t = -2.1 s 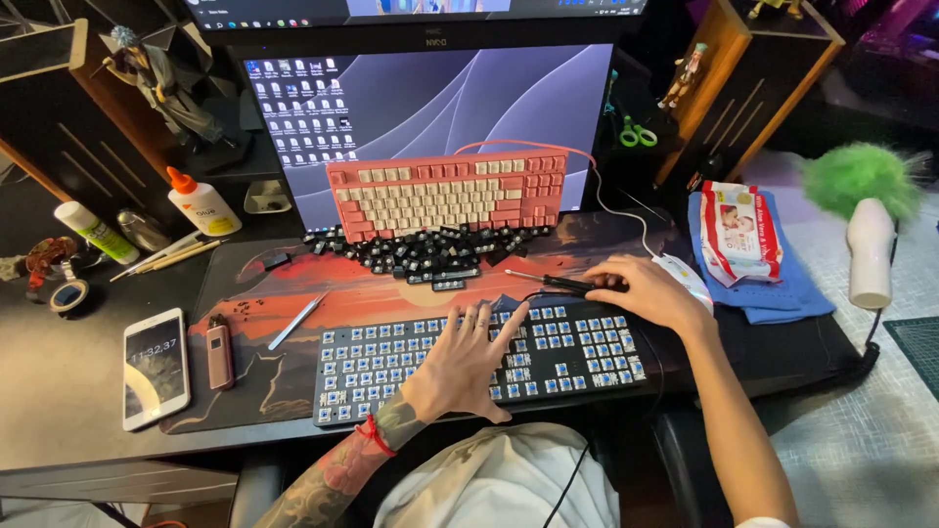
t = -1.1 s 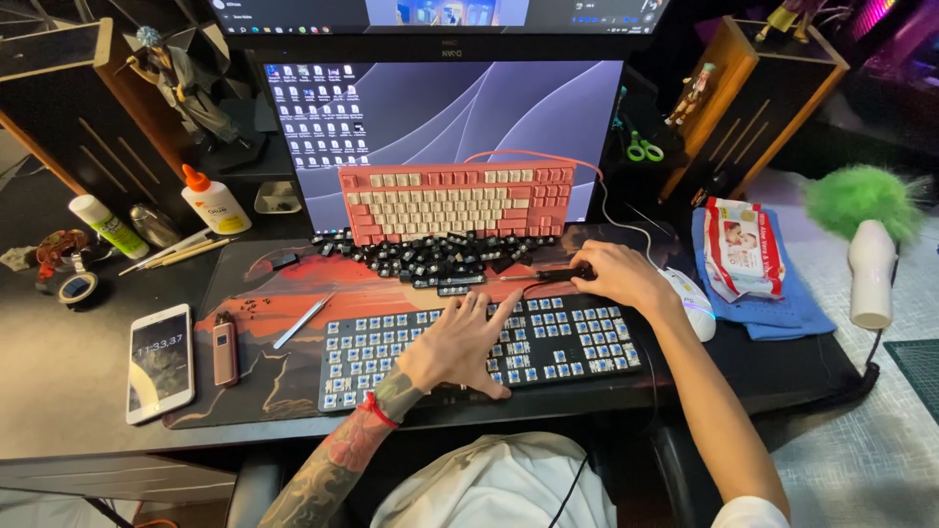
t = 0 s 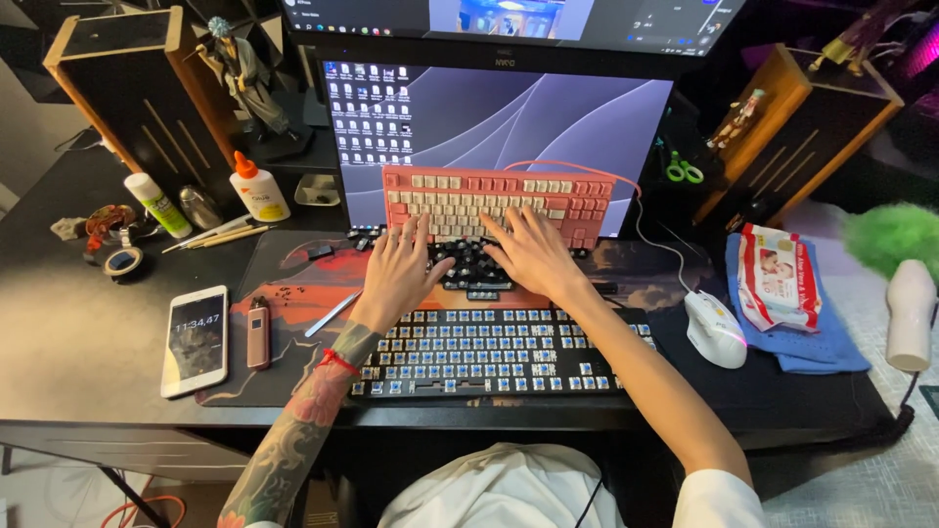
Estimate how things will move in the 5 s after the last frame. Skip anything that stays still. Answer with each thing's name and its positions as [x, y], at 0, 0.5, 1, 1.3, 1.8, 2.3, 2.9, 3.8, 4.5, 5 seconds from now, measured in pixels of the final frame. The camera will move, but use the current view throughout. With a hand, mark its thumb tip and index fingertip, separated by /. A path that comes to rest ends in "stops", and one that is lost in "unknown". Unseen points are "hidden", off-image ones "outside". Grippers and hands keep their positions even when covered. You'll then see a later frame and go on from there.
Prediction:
silver tweezers: [332, 314] [332, 314] [332, 314] [332, 314] [332, 314] [332, 314] [332, 314] [332, 314] [332, 314] [326, 285]
left hand: [456, 260]/[426, 217] [457, 259]/[426, 219] [490, 366]/[482, 305] [486, 418]/[487, 313] [480, 406]/[477, 295] [385, 409]/[374, 286] [377, 404]/[368, 289] [373, 411]/[360, 291] [323, 395]/[319, 297] [324, 294]/[310, 292]
right hand: [484, 249]/[480, 216] [516, 265]/[518, 238] [551, 263]/[558, 232] [559, 265]/[560, 238] [558, 409]/[519, 302] [627, 317]/[612, 285] [629, 296]/[616, 277] [625, 297]/[611, 283] [596, 308]/[579, 306] [590, 298]/[590, 286]

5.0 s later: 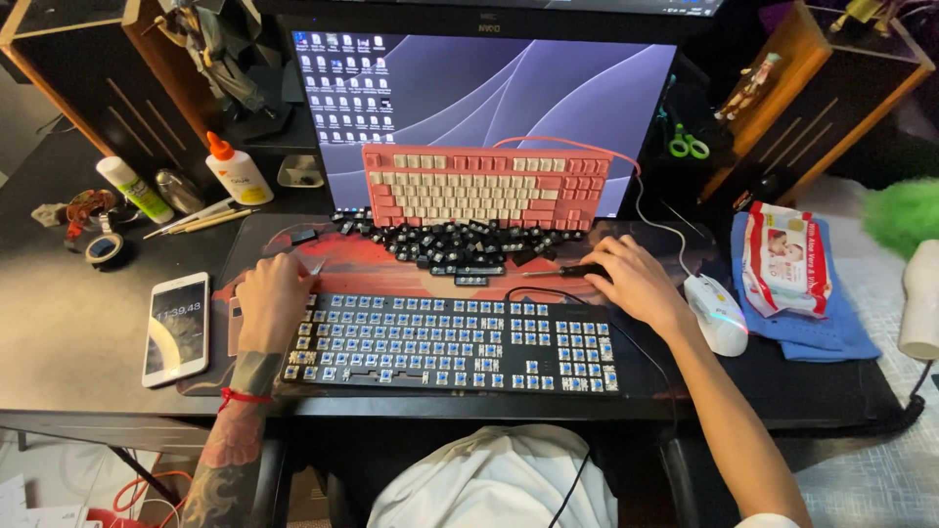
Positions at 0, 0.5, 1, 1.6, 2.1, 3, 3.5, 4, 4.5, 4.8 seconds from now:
black keyboard with exposed blue switches: [450, 343] [450, 343] [435, 321] [421, 308] stops
black-handled screwdriver: [571, 270] [578, 261] [570, 265] [565, 288] [535, 287] [513, 295] [499, 302] [510, 283] stops
silver tweezers: [314, 273] hidden hidden [471, 351] hidden hidden hidden hidden hidden hidden
left hand: [317, 279]/[303, 277] [385, 325]/[384, 304] [435, 371]/[421, 336] [453, 376]/[463, 366] [472, 353]/[470, 350] [461, 376]/[477, 360] [461, 376]/[478, 354] [459, 384]/[478, 366] [466, 370]/[474, 364] [460, 376]/[477, 363]
right hand: [588, 281]/[588, 269] [595, 277]/[591, 260] [590, 286]/[583, 277] [568, 287]/[563, 284] [524, 295]/[527, 293] [504, 306]/[506, 298] [485, 316]/[503, 309] [490, 287]/[515, 293] [489, 280]/[537, 289] [488, 283]/[530, 284]

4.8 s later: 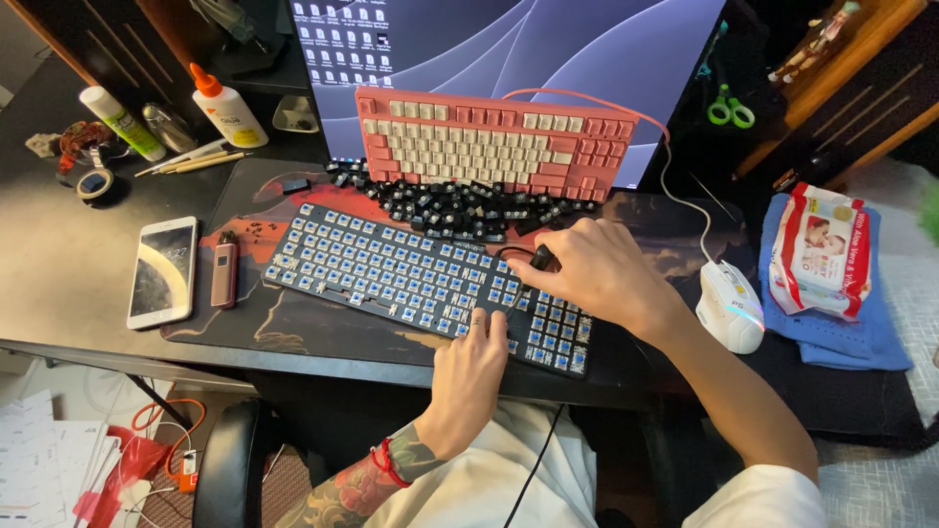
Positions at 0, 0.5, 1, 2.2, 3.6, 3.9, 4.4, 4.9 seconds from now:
black-handled screwdriver: [536, 267] [538, 267] [538, 273] [543, 265] [588, 256] [601, 268] [614, 259] [614, 259]
silver tweezers: hidden hidden hidden hidden [497, 310] [485, 294] [462, 284] hidden
left hand: [472, 355]/[491, 344] [477, 358]/[492, 345] [472, 365]/[492, 346] [478, 355]/[493, 343] [491, 326]/[488, 327] [489, 307]/[481, 296] [467, 288]/[458, 299] [439, 268]/[426, 287]
right hand: [511, 263]/[557, 267] [514, 263]/[560, 272] [516, 283]/[542, 271] [530, 263]/[551, 275] [608, 251]/[610, 253] [619, 272]/[605, 253] [601, 208]/[627, 241] [555, 231]/[548, 222]

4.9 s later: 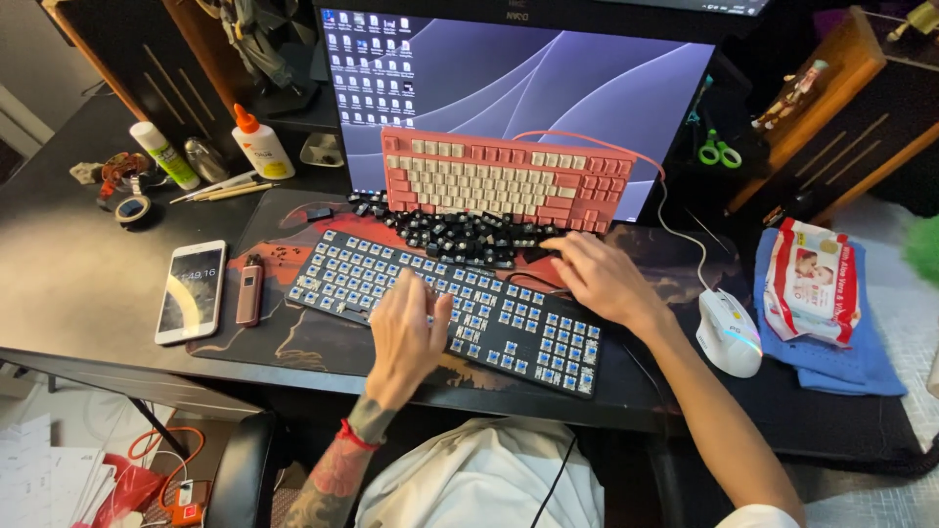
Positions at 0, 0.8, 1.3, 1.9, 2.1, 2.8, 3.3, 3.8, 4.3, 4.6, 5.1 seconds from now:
left hand: [445, 295]/[432, 313] [429, 218]/[428, 212] [428, 218]/[424, 211] [438, 219]/[436, 212] [438, 219]/[435, 214] stops
right hand: [553, 262]/[547, 254] [485, 231]/[484, 207] [490, 229]/[494, 217] [469, 219]/[464, 193] [463, 219]/[455, 187] [471, 229]/[474, 215] [517, 226]/[516, 203] [509, 221]/[507, 190] [521, 223]/[519, 190] [528, 227]/[529, 197] [527, 230]/[528, 199]

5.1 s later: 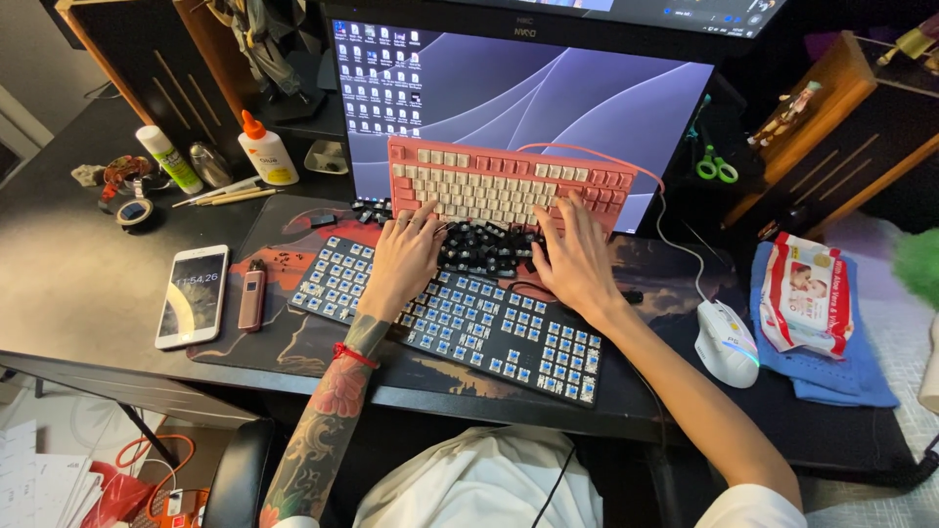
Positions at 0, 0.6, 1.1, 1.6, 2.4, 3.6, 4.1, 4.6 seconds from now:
left hand: [443, 235]/[438, 229] [443, 235]/[437, 230] [443, 234]/[437, 229] [443, 234]/[437, 228] [449, 233]/[447, 227] [452, 235]/[447, 230] [449, 235]/[447, 229] [429, 275]/[433, 275]
right hand: [534, 241]/[535, 211] [526, 241]/[517, 210] [484, 222]/[470, 190] [494, 229]/[492, 201] [489, 248]/[491, 229] [512, 240]/[506, 206] [529, 243]/[527, 209] [516, 249]/[510, 214]

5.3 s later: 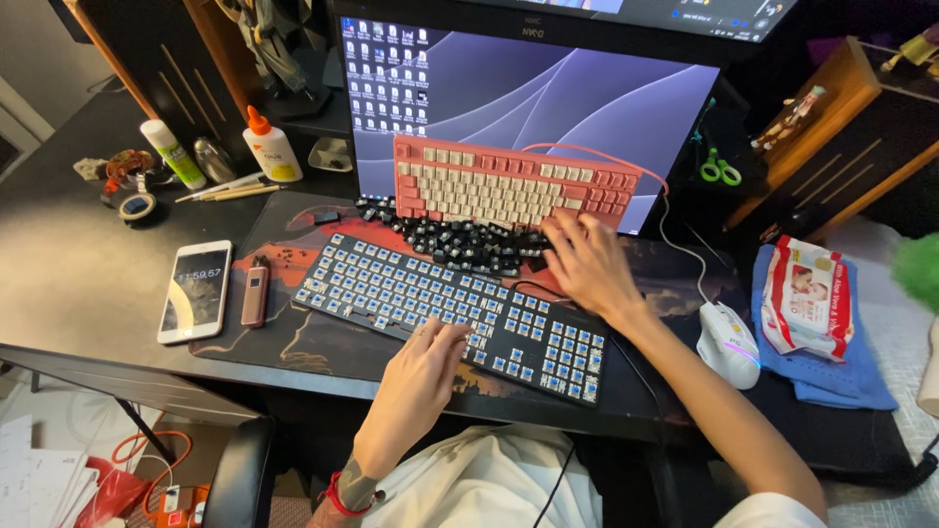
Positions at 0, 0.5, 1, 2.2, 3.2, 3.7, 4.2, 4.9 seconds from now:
black-handled screwdriver: [626, 285] [626, 285] [601, 279] [561, 307] [545, 308] [537, 313] hidden hidden
silver tweezers: hidden [479, 355] [509, 350] [513, 346] hidden hidden hidden hidden
left hand: [463, 348]/[468, 335] [476, 367]/[478, 353] [511, 356]/[496, 360] [500, 360]/[498, 368] [486, 375]/[502, 365] [492, 373]/[503, 361] stops
right hand: [543, 256]/[545, 224] [592, 296]/[581, 283] [611, 292]/[606, 274] [553, 304]/[561, 310] [531, 315]/[550, 309] [549, 330]/[540, 315] [556, 316]/[530, 316] [567, 321]/[530, 315]

